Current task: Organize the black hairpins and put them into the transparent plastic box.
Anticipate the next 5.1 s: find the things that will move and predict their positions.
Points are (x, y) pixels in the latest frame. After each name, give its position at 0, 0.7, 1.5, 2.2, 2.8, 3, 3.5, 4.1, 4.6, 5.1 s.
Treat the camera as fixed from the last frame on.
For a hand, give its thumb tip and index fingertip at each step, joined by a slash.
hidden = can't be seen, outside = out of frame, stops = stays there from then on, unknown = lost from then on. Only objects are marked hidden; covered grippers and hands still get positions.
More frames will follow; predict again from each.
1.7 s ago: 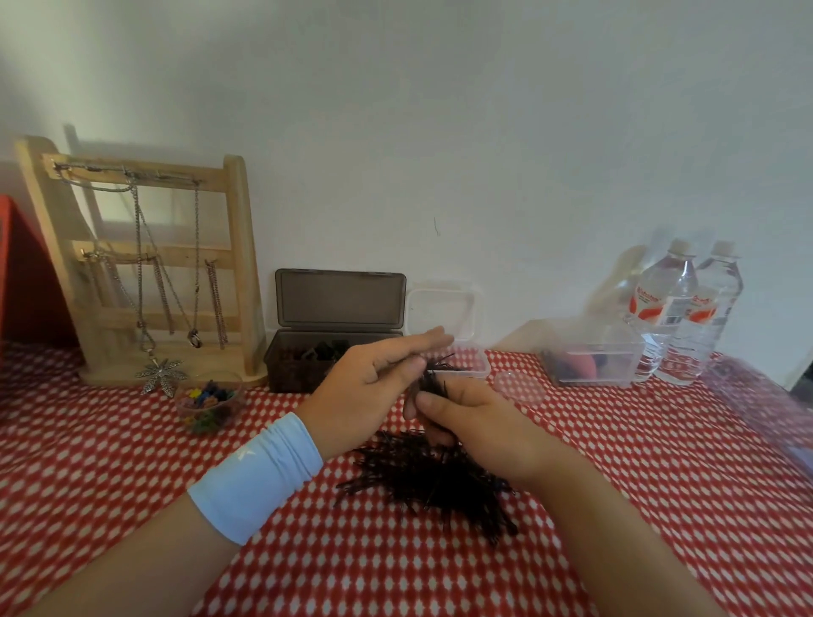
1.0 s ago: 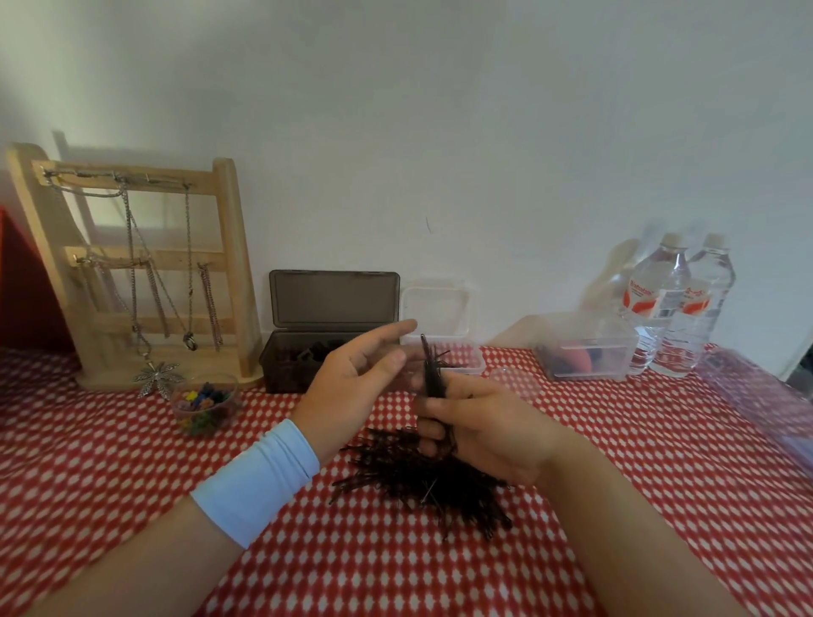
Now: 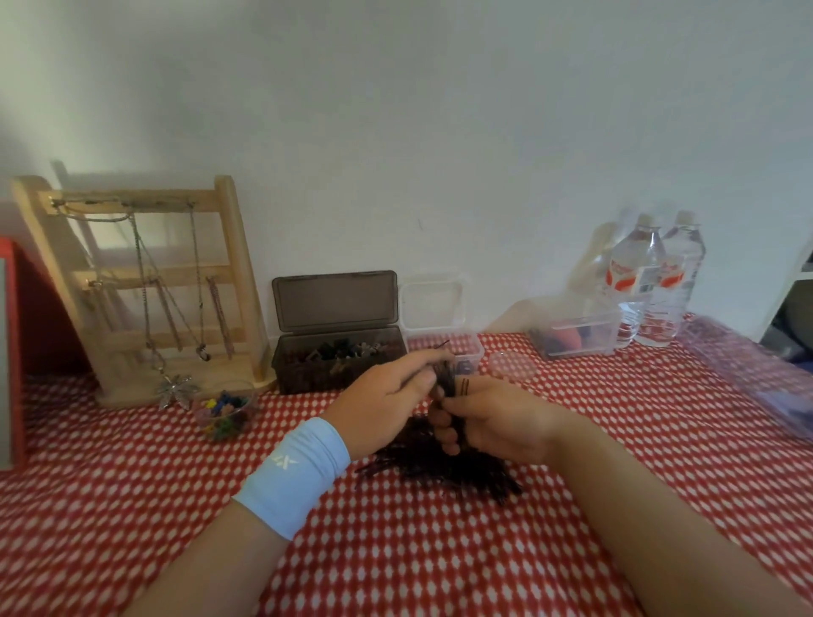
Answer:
bunch of black hairpins: (448, 388) (450, 301) (449, 350) (440, 352) stops
bunch of black hairpins: hidden hidden hidden hidden hidden hidden (399, 431) (402, 430) (397, 388) (416, 395)
left hand: (432, 369)/(460, 354) (435, 287)/(449, 266) (446, 351)/(451, 329) (431, 340)/(438, 338) (431, 432)/(429, 411) (424, 426)/(426, 417) (389, 441)/(399, 416) (394, 435)/(389, 429) (385, 388)/(384, 398) (382, 389)/(383, 386)
right hand: (436, 406)/(434, 407) (457, 316)/(445, 311) (479, 322)/(462, 319) (461, 325)/(438, 335) (457, 466)/(431, 421) (444, 452)/(431, 425) (415, 437)/(403, 418) (412, 446)/(398, 424) (402, 396)/(390, 396) (393, 396)/(413, 417)

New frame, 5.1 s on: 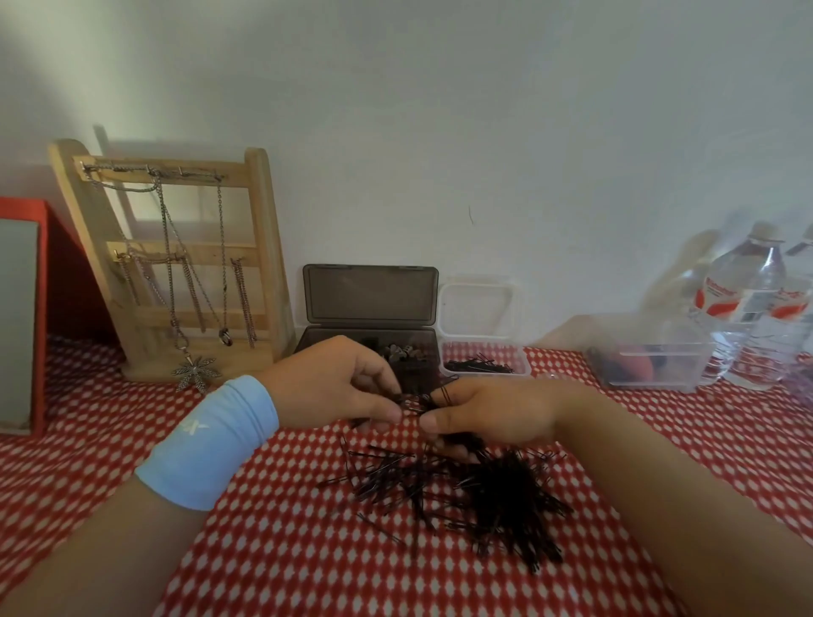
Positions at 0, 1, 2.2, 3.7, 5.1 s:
bunch of black hairpins: (445, 420) (435, 389) (441, 392) (488, 312) (490, 364)
left hand: (405, 407)/(407, 404) (401, 326)/(422, 332) (420, 344)/(449, 313) (424, 340)/(436, 328) (482, 365)/(495, 339)
right hand: (417, 417)/(437, 446) (424, 398)/(420, 395) (421, 381)/(418, 390) (487, 319)/(473, 317) (504, 344)/(486, 349)

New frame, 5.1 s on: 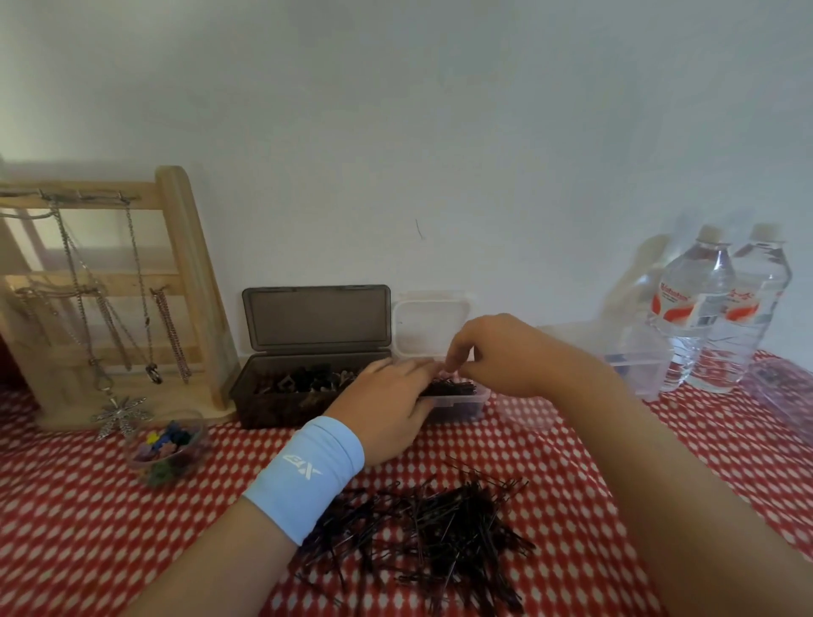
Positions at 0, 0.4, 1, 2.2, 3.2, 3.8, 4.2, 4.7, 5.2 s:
bunch of black hairpins: hidden (465, 511) (436, 514) (412, 500) (457, 446) (420, 476) (442, 483) (441, 478) (434, 485)
pile of black hairpins: (426, 534) (433, 547) (426, 560) (370, 595) outside stops
left hand: (437, 390)/(451, 360) (479, 536)/(463, 455) (438, 540)/(453, 468) (412, 524)/(410, 486) (390, 478)/(392, 471) (393, 404)/(421, 376) (405, 425)/(440, 421) (407, 411)/(427, 398) (418, 419)/(444, 423)
right hand: (460, 364)/(442, 371) (476, 474)/(461, 467) (456, 560)/(459, 493) (428, 523)/(415, 492) (450, 455)/(438, 462) (397, 476)/(375, 494) (404, 463)/(393, 489) (417, 435)/(409, 462) (410, 491)/(406, 494)

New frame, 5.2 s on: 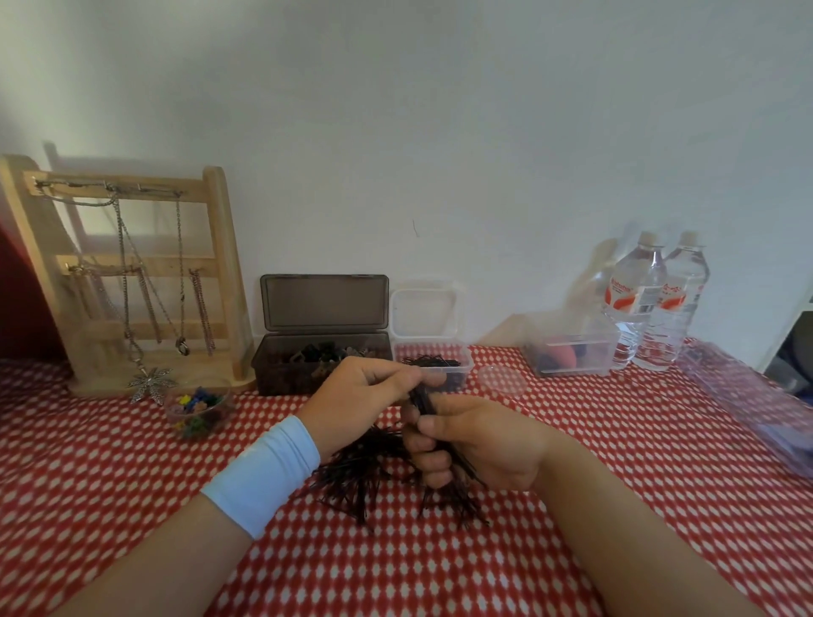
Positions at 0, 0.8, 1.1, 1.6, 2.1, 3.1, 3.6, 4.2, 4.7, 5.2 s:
bunch of black hairpins: (432, 420) (472, 373) (483, 369) (461, 370) (483, 350) (454, 392) (437, 327) (428, 357) stops
pile of black hairpins: (387, 471) (387, 471) (387, 471) (387, 471) (387, 471) (387, 471) (387, 471) (387, 471) (387, 471) (400, 483)
left hand: (419, 370)/(439, 374) (457, 415)/(461, 440) (470, 419)/(474, 437) (464, 410)/(465, 440) (448, 387)/(481, 394) (418, 330)/(444, 315) (408, 296)/(427, 295) (416, 361)/(432, 343) (430, 365)/(433, 332) (428, 461)/(427, 405)
right hand: (414, 424)/(411, 424) (462, 340)/(455, 341) (472, 334)/(468, 346) (446, 349)/(443, 346) (472, 339)/(464, 338) (428, 372)/(418, 375) (423, 332)/(425, 344) (444, 335)/(431, 326) (450, 343)/(433, 336) (455, 508)/(446, 430)

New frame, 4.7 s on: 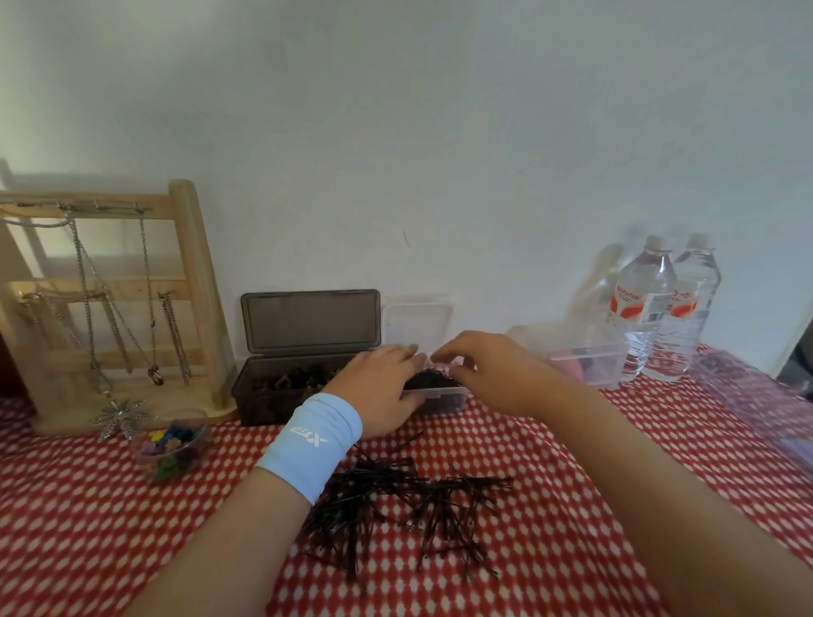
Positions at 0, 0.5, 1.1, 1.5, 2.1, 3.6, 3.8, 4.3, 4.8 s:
bunch of black hairpins: hidden (438, 491) (433, 494) (425, 491) (431, 493) (411, 483) (404, 480) (451, 443) (442, 438)
pile of black hairpins: (394, 504) (388, 521) (397, 533) (376, 539) (339, 571) (339, 571) (339, 571) (341, 517) (350, 511)
left hand: (426, 388)/(429, 350) (427, 499)/(425, 432) (450, 530)/(453, 425) (401, 496)/(436, 417) (454, 520)/(441, 435) (411, 497)/(402, 478) (413, 505)/(412, 467) (386, 469)/(373, 477) (417, 423)/(430, 409)
right hand: (448, 363)/(430, 355) (459, 559)/(446, 461) (485, 493)/(437, 438) (450, 548)/(445, 480) (472, 509)/(454, 494) (430, 490)/(413, 461) (432, 487)/(421, 471) (453, 447)/(447, 454) (437, 449)/(432, 451)

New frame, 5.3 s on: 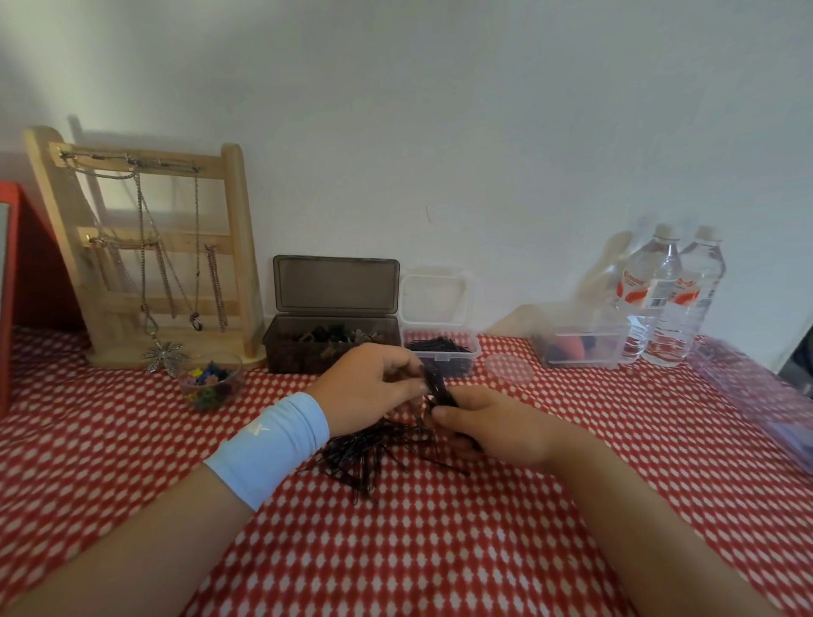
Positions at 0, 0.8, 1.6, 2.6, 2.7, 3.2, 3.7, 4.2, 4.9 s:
bunch of black hairpins: (443, 398) (443, 390) (451, 407) (431, 339) (437, 340) (453, 344) (452, 341) (437, 341) (434, 340)
single black hairpin: hidden hidden hidden hidden (498, 349) (490, 333) (482, 317) hidden hidden
left hand: (424, 383)/(427, 390) (425, 372)/(446, 376) (444, 380)/(471, 353) (410, 317)/(418, 298) (420, 326)/(424, 308) (451, 350)/(454, 324) (447, 339)/(459, 302) (420, 352)/(429, 324) (386, 461)/(367, 393)
right hand: (432, 410)/(435, 431) (425, 400)/(424, 417) (428, 398)/(413, 406) (430, 330)/(418, 313) (441, 316)/(428, 306) (511, 342)/(504, 349) (491, 319)/(486, 321) (453, 332)/(430, 335) (410, 423)/(408, 399)

